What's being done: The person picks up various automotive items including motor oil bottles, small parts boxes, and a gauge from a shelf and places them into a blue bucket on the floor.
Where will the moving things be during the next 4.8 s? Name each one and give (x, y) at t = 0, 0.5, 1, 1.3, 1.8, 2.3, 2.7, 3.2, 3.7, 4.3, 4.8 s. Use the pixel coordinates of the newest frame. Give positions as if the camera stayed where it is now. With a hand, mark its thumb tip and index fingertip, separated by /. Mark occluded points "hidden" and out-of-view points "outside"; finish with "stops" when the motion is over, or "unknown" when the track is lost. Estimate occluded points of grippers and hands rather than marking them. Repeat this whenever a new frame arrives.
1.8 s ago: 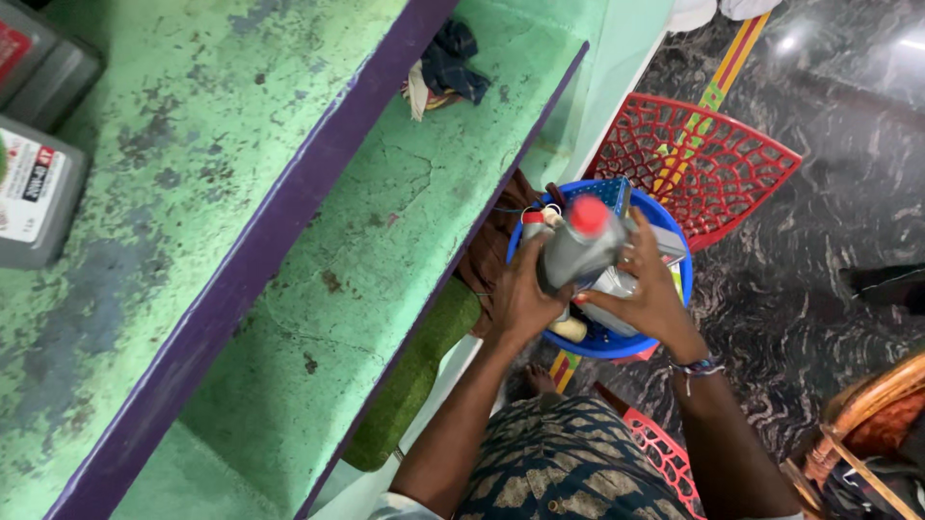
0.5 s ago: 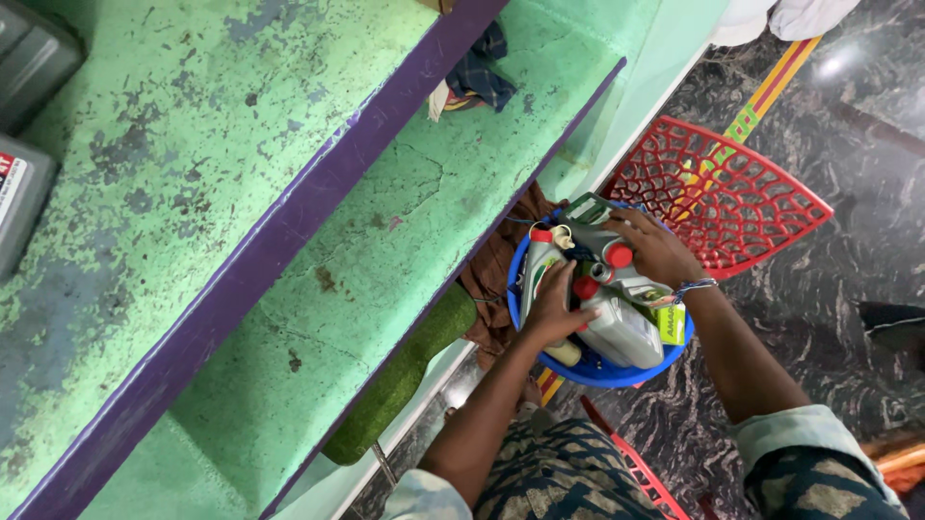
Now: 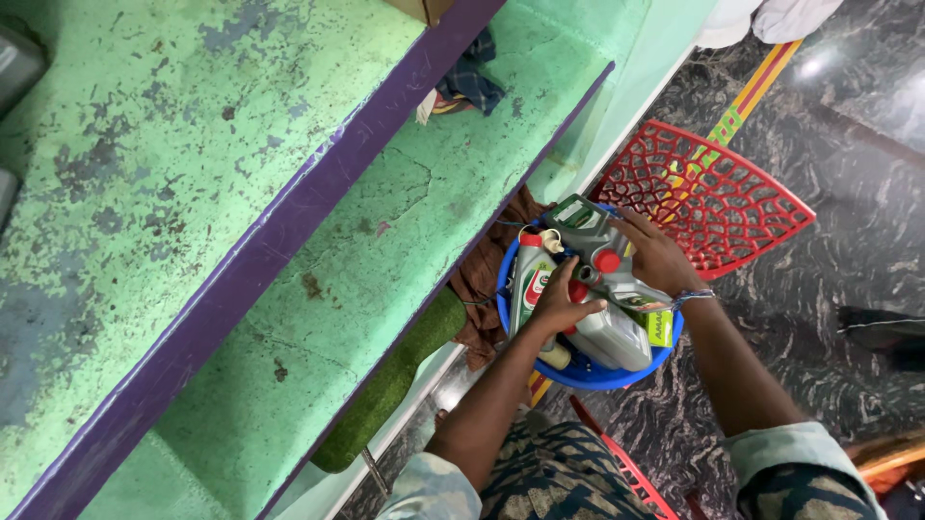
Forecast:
grey oil bottle with red cap and dark label: (590, 234) (611, 243) stops
grey Krystal oil bottle with green label: (6, 199) (6, 199) (6, 199) (6, 199) (6, 199) outside (64, 2) (402, 146) (601, 311) (621, 343) (610, 395)
left hand: (605, 307)/(573, 254) (565, 303)/(548, 266) (491, 342)/(469, 341) (204, 504)/(109, 498) outside outside outside outside (616, 444)/(578, 319) (649, 401)/(626, 346) (626, 438)/(595, 388)
right hand: (642, 261)/(608, 222) (649, 268)/(645, 234) (497, 337)/(492, 314) (302, 368)/(271, 331) outside outside outside (348, 437)/(369, 14) (647, 388)/(659, 296) (660, 401)/(661, 368) (647, 415)/(655, 402)

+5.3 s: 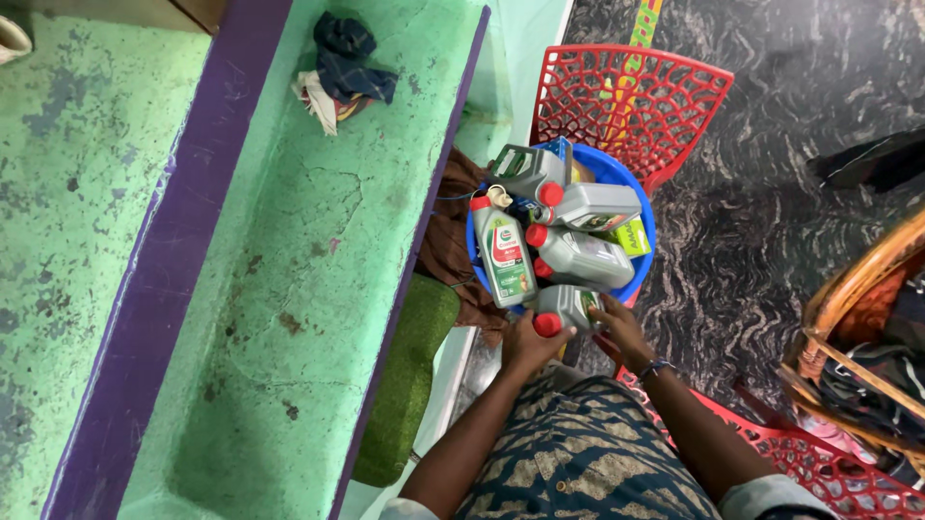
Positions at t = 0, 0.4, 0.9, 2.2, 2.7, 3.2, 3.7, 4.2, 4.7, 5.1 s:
blue Servo Eco oil bottle: outside outside outside outside outside outside outside outside (244, 326) (457, 221)
left hand: (575, 334)/(537, 312) (562, 315)/(533, 317) (558, 319)/(526, 292) (267, 408)/(188, 370) unknown
right hand: (594, 311)/(600, 295) (593, 309)/(594, 298) (596, 310)/(601, 293) (340, 344)/(309, 270) outside outside outside outside (257, 431)/(209, 169) (468, 239)/(482, 107)

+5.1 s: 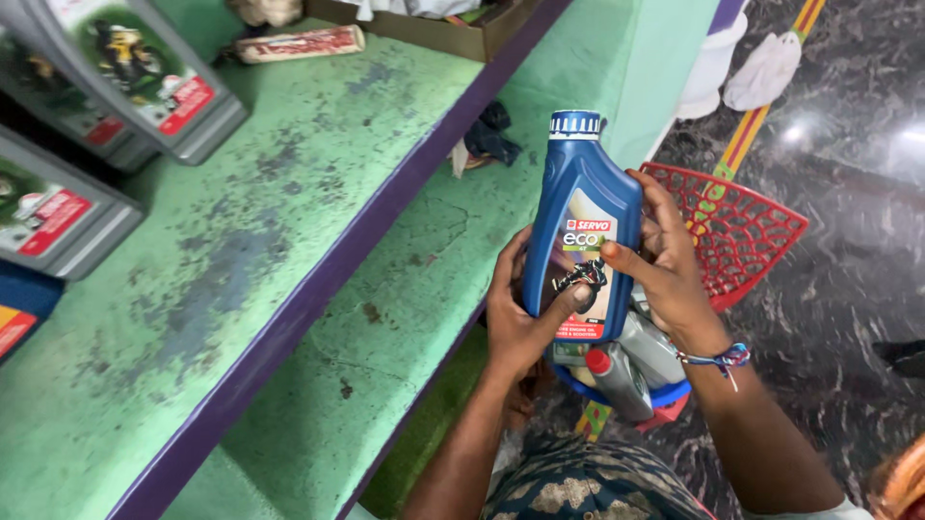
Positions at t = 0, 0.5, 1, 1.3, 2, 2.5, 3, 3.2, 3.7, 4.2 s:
blue Servo Eco oil bottle: (582, 243) (592, 264) (606, 302) (589, 305) (583, 311) (581, 317) (580, 314) (582, 314) (577, 317) (567, 304)
left hand: (581, 290)/(530, 226) (582, 306)/(564, 239) (565, 291)/(550, 280) (548, 284)/(545, 280) (545, 290)/(532, 283) (540, 298)/(520, 297) (542, 304)/(534, 306) (546, 308)/(539, 309) (538, 312)/(516, 317) (518, 298)/(500, 286)
right hand: (599, 249)/(626, 172) (612, 267)/(635, 204) (641, 294)/(646, 293) (623, 310)/(621, 313) (631, 322)/(622, 321) (633, 323)/(622, 320) (630, 319)/(622, 318) (631, 317)/(630, 314) (629, 321)/(628, 316) (625, 294)/(628, 281)

